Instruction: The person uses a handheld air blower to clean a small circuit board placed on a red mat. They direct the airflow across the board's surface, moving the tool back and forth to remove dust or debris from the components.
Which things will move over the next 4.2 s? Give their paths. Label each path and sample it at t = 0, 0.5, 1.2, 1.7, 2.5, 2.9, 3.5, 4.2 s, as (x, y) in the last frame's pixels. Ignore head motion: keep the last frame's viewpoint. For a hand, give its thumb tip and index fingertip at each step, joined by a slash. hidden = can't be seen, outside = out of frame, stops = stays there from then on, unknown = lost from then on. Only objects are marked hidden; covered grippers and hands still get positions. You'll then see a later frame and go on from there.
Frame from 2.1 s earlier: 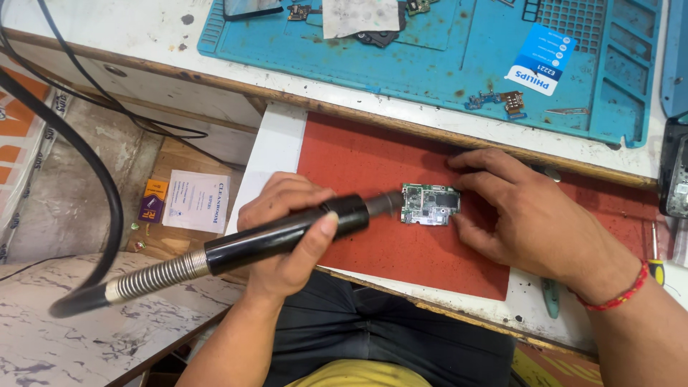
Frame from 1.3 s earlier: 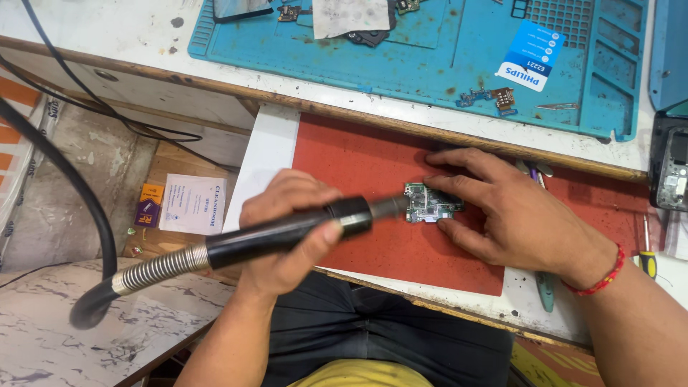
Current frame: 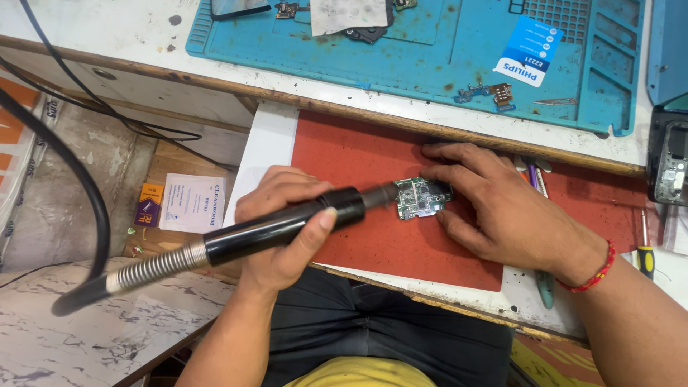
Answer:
black hot air blower wand: (286, 227) (288, 237) (294, 234) (293, 234) (309, 246) (310, 246) (285, 234) (291, 237)
small green circuit board: (424, 197) (419, 193) (413, 201) (408, 203) (407, 198) (413, 202) (428, 197) (429, 204)
left hand: (335, 226)/(331, 203) (332, 227)/(328, 199) (340, 227)/(336, 198) (339, 224)/(332, 197) (355, 240)/(347, 210) (353, 244)/(348, 211) (333, 230)/(329, 203) (331, 226)/(332, 203)

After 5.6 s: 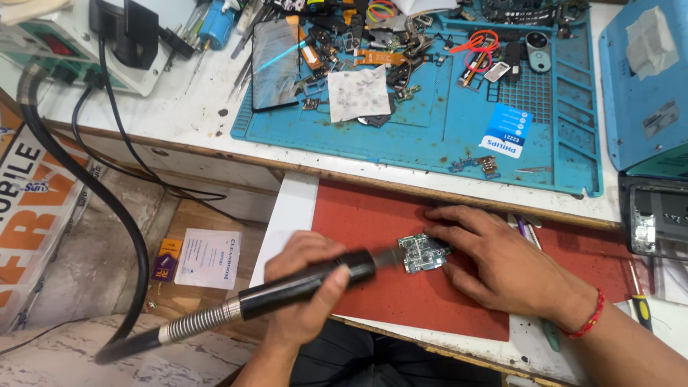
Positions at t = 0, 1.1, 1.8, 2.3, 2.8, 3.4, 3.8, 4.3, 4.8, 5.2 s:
left hand: (343, 273)/(341, 256) (338, 265)/(336, 248) (341, 267)/(339, 249) (349, 267)/(342, 244) (351, 267)/(344, 243) (353, 269)/(344, 246) (359, 277)/(354, 254) (349, 275)/(348, 256) (345, 273)/(344, 256) (347, 270)/(346, 251)
right hand: (452, 270)/(430, 231) (452, 263)/(427, 224) (453, 263)/(427, 223) (448, 253)/(429, 222) (441, 258)/(430, 226) (445, 258)/(433, 230) (446, 259)/(434, 231) (443, 270)/(435, 225) (454, 268)/(433, 224) (455, 267)/(431, 223)

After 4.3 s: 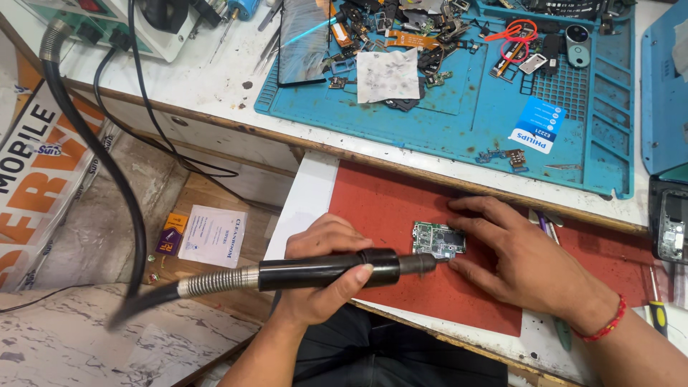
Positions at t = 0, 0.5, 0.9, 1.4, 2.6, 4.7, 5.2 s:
left hand: (364, 262)/(363, 243) (360, 259)/(359, 243) (362, 257)/(361, 238) (359, 253)/(357, 235) (356, 250)/(354, 234) (361, 254)/(361, 236) (362, 254)/(358, 232)

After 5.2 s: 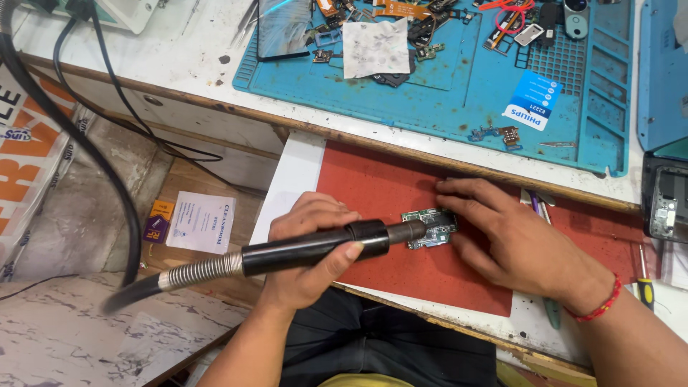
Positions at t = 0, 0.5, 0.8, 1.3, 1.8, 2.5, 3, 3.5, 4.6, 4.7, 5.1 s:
black hot air blower wand: (316, 248) (321, 250) (311, 236) (310, 233) (316, 245) (314, 249) (321, 252) (307, 242) (311, 242) (316, 253) (306, 245)
right hand: (460, 243)/(441, 198) (452, 242)/(437, 208) (451, 243)/(438, 207) (451, 243)/(437, 209) (450, 243)/(437, 209) (454, 244)/(439, 208) (457, 241)/(440, 207) (463, 244)/(455, 212) (453, 251)/(444, 207) (451, 250)/(443, 206) (448, 251)/(438, 208)

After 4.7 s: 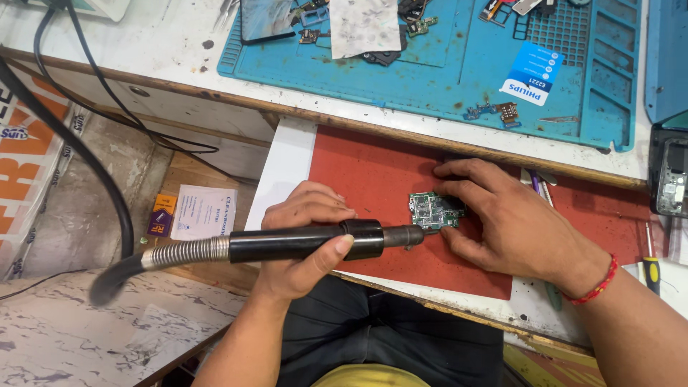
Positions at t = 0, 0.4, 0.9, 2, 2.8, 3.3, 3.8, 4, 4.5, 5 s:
black hot air blower wand: (307, 242) (297, 234) (295, 229) (298, 233) (299, 234) (299, 237) (304, 235) (299, 223) (303, 227) (314, 238)
small green circuit board: (436, 210) (433, 214) (436, 210) (432, 210) (428, 210) (429, 207) (427, 207) (430, 207) (422, 211) (414, 214)
left hand: (346, 232)/(345, 214) (341, 231)/(339, 211) (341, 221)/(339, 201) (338, 224)/(337, 203) (344, 231)/(342, 210) (340, 230)/(340, 210) (343, 227)/(341, 207) (344, 217)/(340, 199) (347, 223)/(343, 197) (354, 226)/(345, 200)

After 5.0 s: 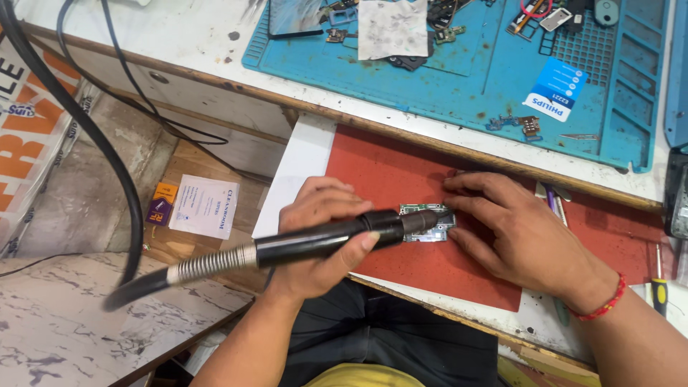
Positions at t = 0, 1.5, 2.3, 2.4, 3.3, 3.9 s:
black hot air blower wand: (329, 240) (307, 230) (318, 243) (314, 234) (320, 238) (314, 235)
left hand: (371, 230)/(362, 204) (348, 219)/(346, 204) (360, 237)/(358, 215) (354, 223)/(350, 204) (363, 225)/(355, 201) (357, 227)/(353, 205)
right hand: (457, 236)/(448, 203) (438, 261)/(439, 178) (459, 255)/(439, 184) (457, 253)/(441, 183) (454, 256)/(438, 188) (460, 255)/(438, 188)

